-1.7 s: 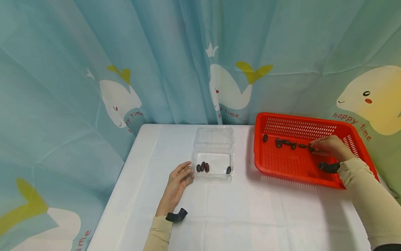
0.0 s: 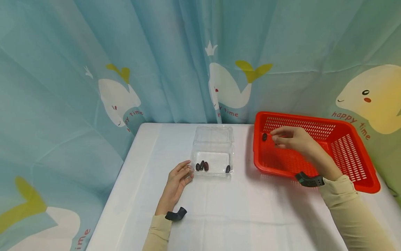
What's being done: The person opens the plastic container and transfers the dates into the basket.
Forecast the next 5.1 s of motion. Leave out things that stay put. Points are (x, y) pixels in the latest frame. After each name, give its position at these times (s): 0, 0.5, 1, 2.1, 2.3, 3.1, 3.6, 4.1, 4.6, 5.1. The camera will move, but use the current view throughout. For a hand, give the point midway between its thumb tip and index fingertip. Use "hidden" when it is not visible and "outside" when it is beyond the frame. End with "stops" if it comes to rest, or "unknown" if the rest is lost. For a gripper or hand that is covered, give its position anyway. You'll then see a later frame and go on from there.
dark reddish date: (206, 166) (206, 166) (206, 166) (206, 166) (207, 167) (208, 162) (209, 162) (211, 157) (221, 148) (241, 138)
right hand: (272, 138) (250, 141) (227, 149) (206, 160) (206, 162) (205, 166) (207, 163) (209, 157) (220, 145) (241, 134)

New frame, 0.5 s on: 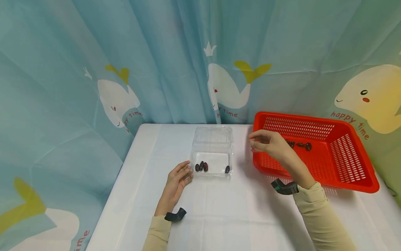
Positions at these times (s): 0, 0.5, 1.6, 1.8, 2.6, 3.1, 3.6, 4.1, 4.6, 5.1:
dark reddish date: (206, 167) (206, 167) (206, 167) (206, 167) (207, 162) (208, 162) (210, 157) (220, 148) (240, 138) (259, 133)
right hand: (249, 141) (227, 149) (206, 161) (205, 162) (204, 166) (207, 163) (208, 157) (219, 145) (240, 134) (259, 129)

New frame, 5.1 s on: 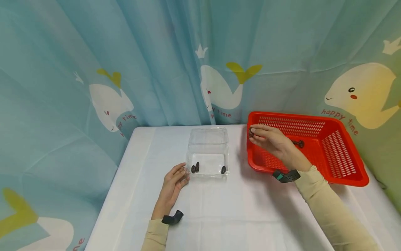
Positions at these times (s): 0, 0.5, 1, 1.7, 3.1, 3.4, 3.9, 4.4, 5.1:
dark reddish date: (252, 132) (259, 138) (262, 142) (257, 148) stops
right hand: (252, 128) (260, 134) (261, 139) (258, 144) (253, 125) (243, 127) (221, 137) (207, 154) (193, 162)

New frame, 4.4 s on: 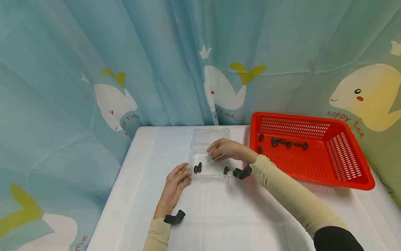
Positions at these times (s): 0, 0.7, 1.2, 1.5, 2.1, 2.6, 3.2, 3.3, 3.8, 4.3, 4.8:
dark date: (199, 167) (199, 167) (200, 169) (200, 169) (206, 160) (218, 144) (242, 134) (244, 133) (255, 131) (264, 137) (267, 146)
right hand: (209, 155) (196, 163) (196, 167) (197, 166) (202, 156) (215, 141) (241, 130) (244, 130) (258, 128) (268, 134) (270, 145)

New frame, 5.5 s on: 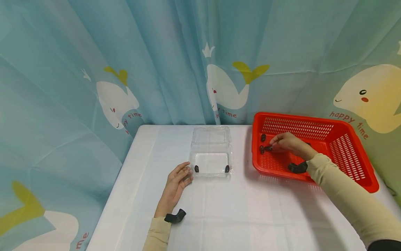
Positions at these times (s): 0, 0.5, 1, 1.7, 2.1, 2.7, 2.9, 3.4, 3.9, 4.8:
right hand: (272, 147) (271, 148) (267, 139) (251, 133) (242, 134) (217, 149) (211, 153) (199, 161) (196, 167) (195, 172)

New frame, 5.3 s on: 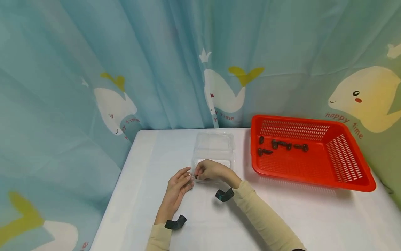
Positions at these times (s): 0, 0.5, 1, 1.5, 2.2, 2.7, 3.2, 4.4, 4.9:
dark date: (197, 176) (201, 173) (210, 168) (224, 157) (252, 144) (266, 145) (274, 148) (277, 156) (277, 156)
right hand: (197, 178) (200, 175) (208, 168) (222, 157) (251, 144) (265, 145) (273, 147) (278, 153) (278, 150)

